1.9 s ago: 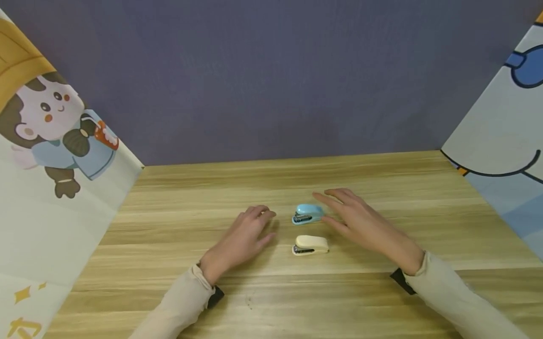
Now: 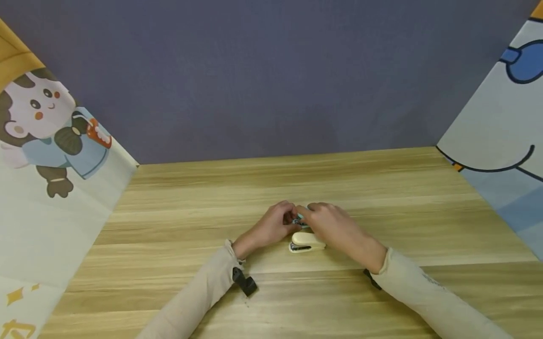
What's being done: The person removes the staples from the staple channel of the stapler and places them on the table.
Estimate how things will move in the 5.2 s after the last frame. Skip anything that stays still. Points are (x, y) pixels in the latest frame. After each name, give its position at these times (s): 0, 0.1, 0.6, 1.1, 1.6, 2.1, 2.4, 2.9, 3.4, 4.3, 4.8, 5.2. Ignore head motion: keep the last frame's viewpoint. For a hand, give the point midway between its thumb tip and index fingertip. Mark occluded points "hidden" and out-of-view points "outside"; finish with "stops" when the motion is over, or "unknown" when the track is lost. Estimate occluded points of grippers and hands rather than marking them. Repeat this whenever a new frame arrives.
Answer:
light blue stapler: (301, 221) (301, 221) (306, 218) (309, 216) (313, 219) (314, 220) (316, 215) (318, 214) (321, 214) (323, 215) (323, 215) (349, 212)
right hand: (306, 218) (306, 219) (305, 212) (310, 208) (320, 207) (324, 207) (330, 201) (337, 201) (345, 204) (348, 205) (323, 196) (303, 221)

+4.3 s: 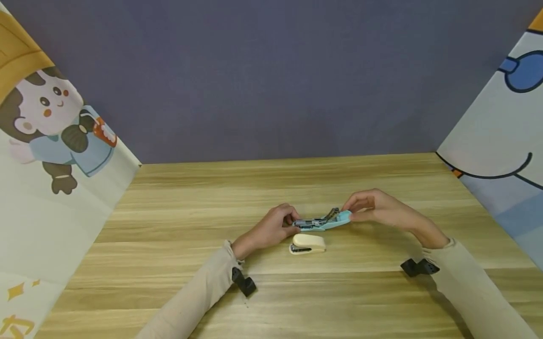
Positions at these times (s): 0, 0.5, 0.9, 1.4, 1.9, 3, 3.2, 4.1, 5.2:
light blue stapler: (323, 223) (324, 223) (349, 221) (347, 221) (347, 221) (341, 218) (340, 216) (344, 218) (317, 230)
right hand: (349, 214) (324, 205) (303, 228) (305, 231) (306, 233) (311, 232) (309, 232) (306, 229) (328, 217)

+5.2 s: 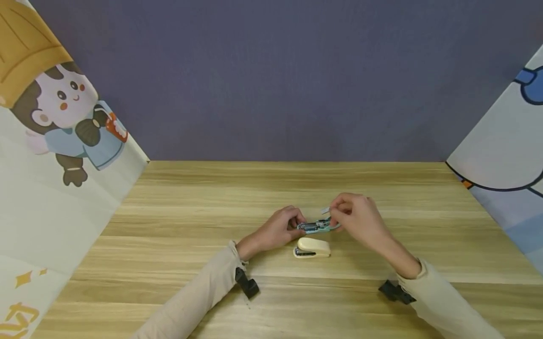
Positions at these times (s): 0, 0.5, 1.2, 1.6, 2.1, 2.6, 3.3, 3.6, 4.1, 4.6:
light blue stapler: (322, 226) (326, 222) (327, 223) (327, 223) (327, 223) (326, 224) (325, 234) (332, 233) (326, 225) (326, 225)
cream stapler: (312, 248) (312, 248) (312, 248) (312, 248) (312, 248) (312, 248) (312, 248) (312, 248) (312, 248) (302, 258)
silver strip of staples: (326, 211) (343, 208) (371, 206) (377, 213) (381, 219) (382, 222) (384, 231) (385, 222) stops
left hand: (308, 231) (308, 230) (308, 231) (308, 231) (308, 231) (308, 231) (308, 236) (311, 232) (293, 250) (307, 265)
right hand: (334, 213) (353, 212) (380, 207) (387, 212) (391, 220) (391, 223) (394, 223) (387, 215) (345, 231) (304, 258)

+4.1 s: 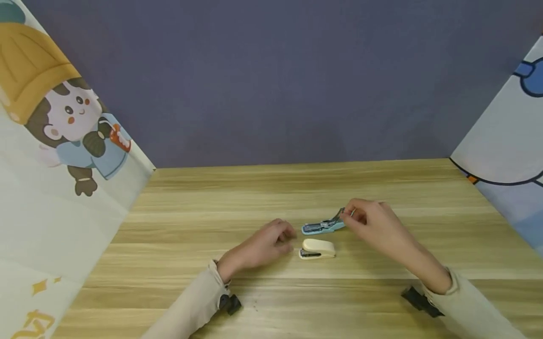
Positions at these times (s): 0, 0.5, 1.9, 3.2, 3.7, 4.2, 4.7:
cream stapler: (317, 249) (307, 250) (306, 239) (311, 240) (312, 241) (315, 241) (318, 242)
left hand: (298, 243) (312, 256) (312, 244) (308, 247) stops
right hand: (346, 220) (309, 249) (307, 239) (311, 234) (313, 234) (318, 233) (326, 231)

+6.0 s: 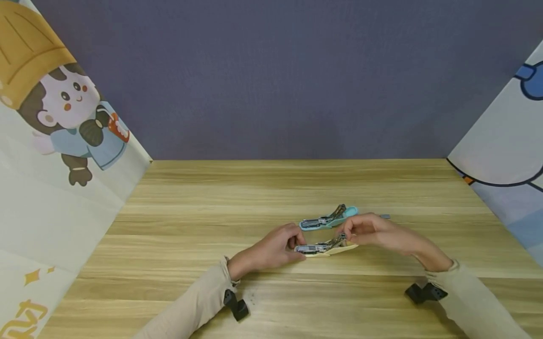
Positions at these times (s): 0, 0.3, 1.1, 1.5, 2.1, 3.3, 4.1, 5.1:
cream stapler: (327, 248) (326, 248) (327, 249) (323, 246) (327, 238) (326, 238) (327, 249) (340, 245)
right hand: (354, 240) (355, 241) (329, 222) (313, 250) (310, 246) (312, 241) (313, 259) (309, 259)

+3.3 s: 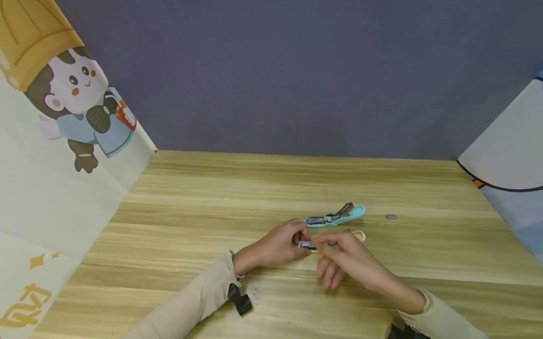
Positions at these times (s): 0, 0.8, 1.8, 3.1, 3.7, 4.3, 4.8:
cream stapler: (331, 242) (332, 253) (345, 251) (330, 260) (332, 253) stops
silver strip of staples: hidden hidden (307, 257) (353, 244) (388, 244) (395, 249) (400, 256)
left hand: (313, 250) (310, 264) (311, 264) (311, 267) (312, 262) stops
right hand: (317, 245) (316, 263) (312, 262) (364, 249) (398, 250) (405, 253) (410, 260)

